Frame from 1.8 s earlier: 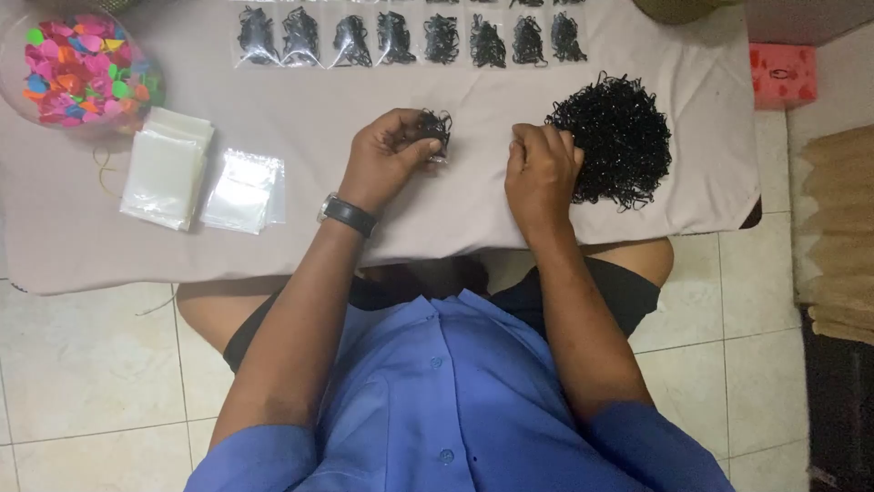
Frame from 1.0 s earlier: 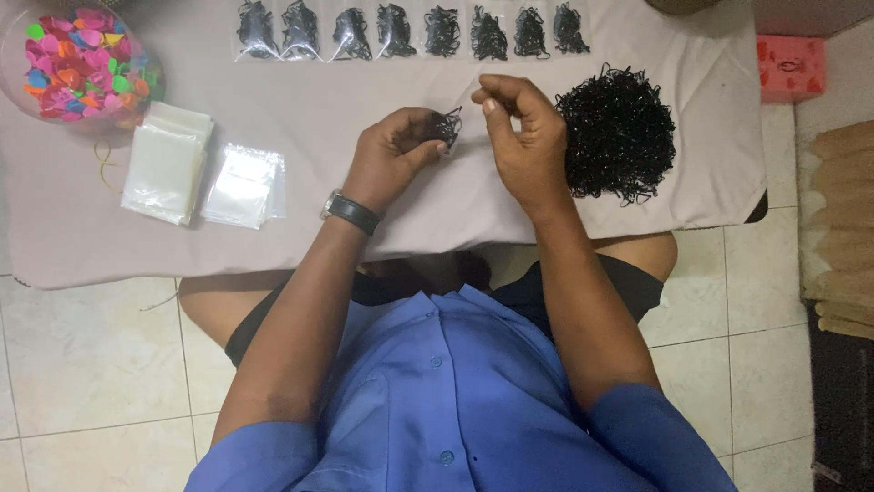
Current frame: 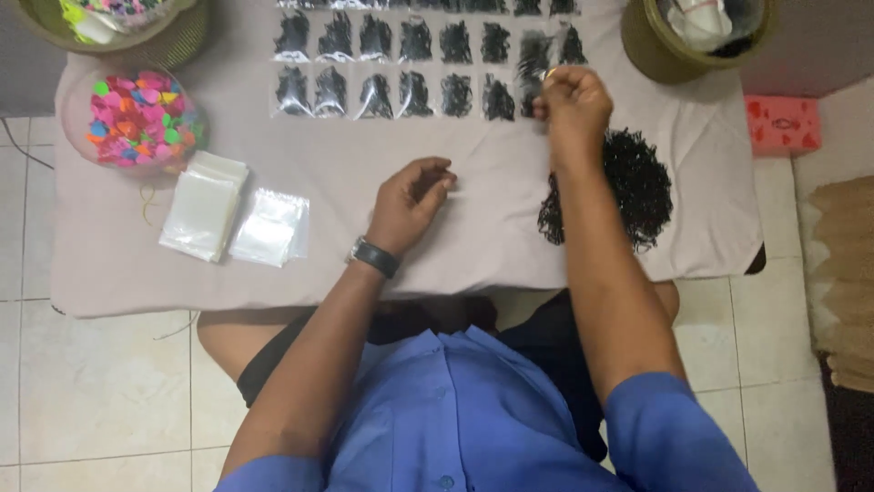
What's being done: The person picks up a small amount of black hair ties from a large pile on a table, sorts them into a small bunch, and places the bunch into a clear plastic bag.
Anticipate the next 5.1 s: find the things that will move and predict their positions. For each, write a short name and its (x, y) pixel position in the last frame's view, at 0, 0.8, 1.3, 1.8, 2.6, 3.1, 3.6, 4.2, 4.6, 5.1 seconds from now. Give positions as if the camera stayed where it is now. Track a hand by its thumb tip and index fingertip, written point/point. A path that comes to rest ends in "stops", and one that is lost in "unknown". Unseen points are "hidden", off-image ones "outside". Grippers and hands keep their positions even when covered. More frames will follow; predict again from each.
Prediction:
clear bag filled with black hair ties: (535, 61) outside outside outside hidden hidden hidden hidden hidden hidden
small clear plastic bag: (269, 227) (269, 227) (269, 227) (269, 227) (269, 227) (276, 209) (281, 213) (295, 217) (459, 227) (466, 237)
left hand: (446, 183)/(447, 164) (451, 186)/(452, 170) (450, 184)/(451, 169) (456, 181)/(458, 163) (412, 261)/(418, 240) (297, 228)/(299, 215) (288, 223)/(283, 210) (326, 211)/(313, 192) (463, 217)/(461, 208) (452, 220)/(454, 222)
right hand: (551, 86)/(550, 75) (535, 1)/outside (496, 21)/(503, 11) (506, 226)/(504, 203) (573, 209)/(589, 186) (601, 185)/(607, 172) (597, 199)/(605, 183) (614, 180)/(630, 159) (465, 216)/(466, 205) (478, 212)/(484, 214)

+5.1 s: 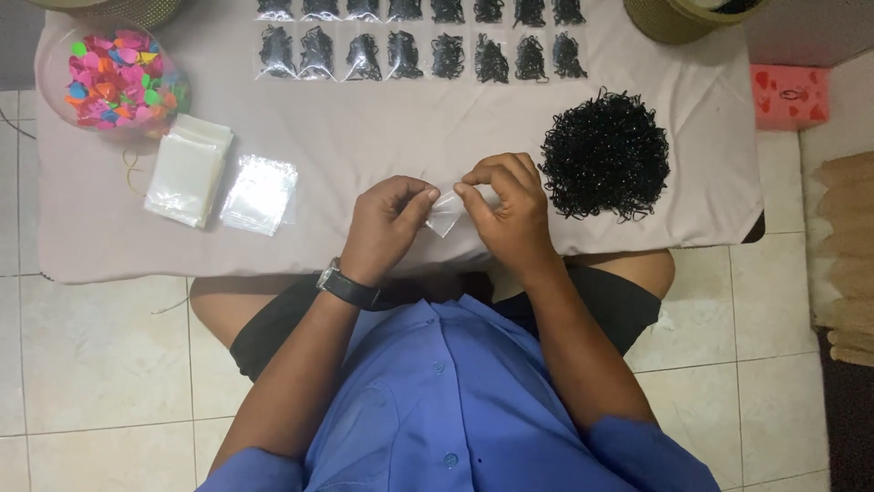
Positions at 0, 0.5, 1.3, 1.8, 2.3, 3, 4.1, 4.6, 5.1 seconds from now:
small clear plastic bag: (448, 208) (448, 193) (451, 164) (433, 148) (432, 143) (438, 131) (429, 140) stops
small bunch of black hair ties: hidden hidden hidden (538, 138) (437, 127) (449, 98) (424, 141) stops
left hand: (433, 190)/(436, 192) (436, 190)/(434, 172) (449, 179)/(445, 132) (442, 156)/(425, 108) (440, 158)/(430, 107) (445, 151)/(429, 100) stops
right hand: (457, 181)/(464, 182) (463, 189)/(464, 190) (531, 163)/(529, 145) (557, 142)/(559, 136) (452, 121)/(450, 120) (459, 95)/(461, 90) (484, 117)/(484, 121) (497, 113)/(488, 106) (545, 139)/(545, 130)

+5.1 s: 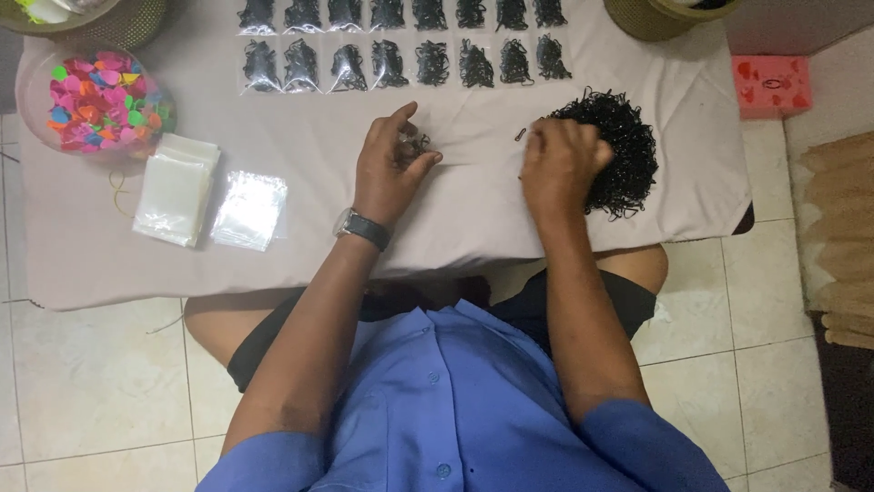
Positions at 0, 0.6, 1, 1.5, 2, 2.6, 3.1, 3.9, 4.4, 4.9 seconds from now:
right hand: (535, 139)/(535, 130) (565, 140)/(570, 138) (455, 128)/(457, 122) (444, 115)/(438, 112) (460, 111)/(456, 99) (525, 151)/(520, 143) (569, 145)/(572, 140) (446, 124)/(449, 120) (446, 114)/(443, 102) (555, 146)/(563, 133)

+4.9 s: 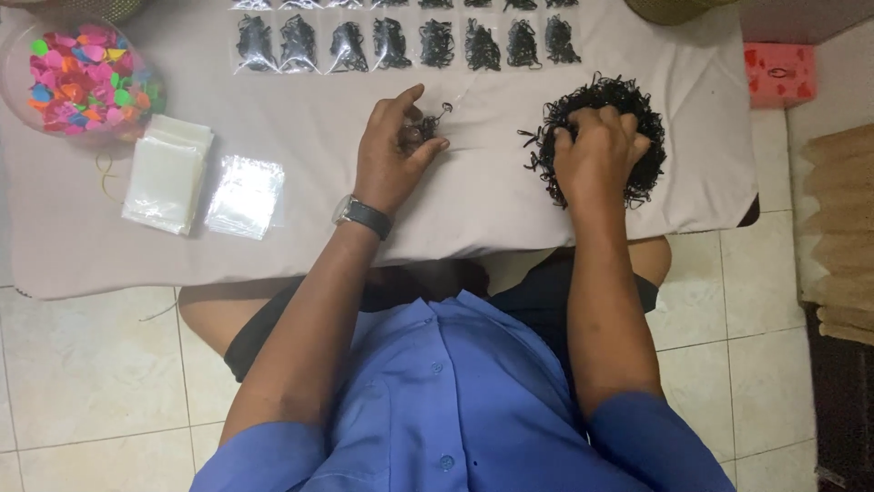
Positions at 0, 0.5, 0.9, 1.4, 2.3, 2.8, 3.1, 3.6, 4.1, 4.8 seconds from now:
right hand: (562, 133)/(571, 120) (502, 110)/(500, 103) (480, 96)/(470, 89) (575, 135)/(577, 129) (456, 98)/(452, 99) (447, 96)/(449, 101) (447, 89)/(442, 92) (579, 151)/(600, 140) (592, 138)/(600, 121) (563, 143)/(560, 138)

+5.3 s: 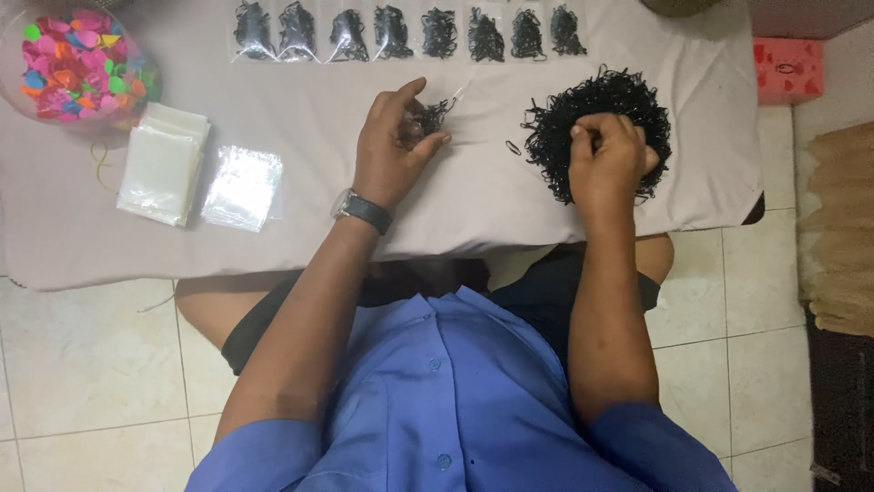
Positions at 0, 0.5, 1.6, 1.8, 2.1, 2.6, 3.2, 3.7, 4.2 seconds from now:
right hand: (581, 133)/(576, 130) (576, 121)/(573, 122) (483, 82)/(478, 68) (510, 131)/(525, 104) (543, 153)/(535, 143) (584, 125)/(584, 128) (461, 87)/(460, 93) (446, 98)/(457, 103) (443, 87)/(446, 100)

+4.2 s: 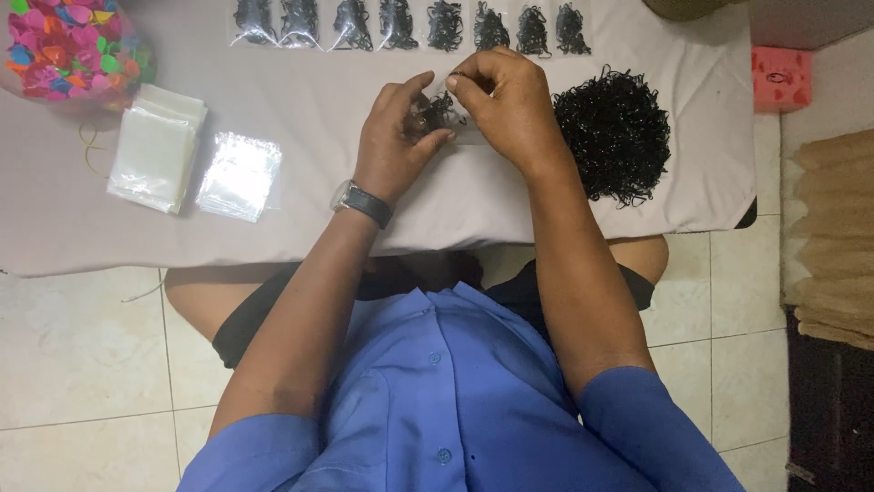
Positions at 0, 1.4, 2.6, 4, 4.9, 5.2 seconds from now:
small clear plastic bag: (437, 113) (435, 121) (413, 101) (424, 112) (402, 104) (423, 115)
small bunch of black hair ties: (436, 113) (438, 114) (413, 96) (425, 105) (401, 97) (425, 110)
left hand: (450, 135)/(431, 74) (446, 128)/(438, 130) (423, 103)/(420, 96) (433, 118)/(428, 99) (420, 108)/(410, 103) (438, 129)/(430, 104)
right hand: (452, 79)/(454, 92) (487, 82)/(485, 88) (459, 94)/(455, 74) (475, 137)/(473, 126) (469, 162)/(467, 147) (470, 165)/(468, 146)

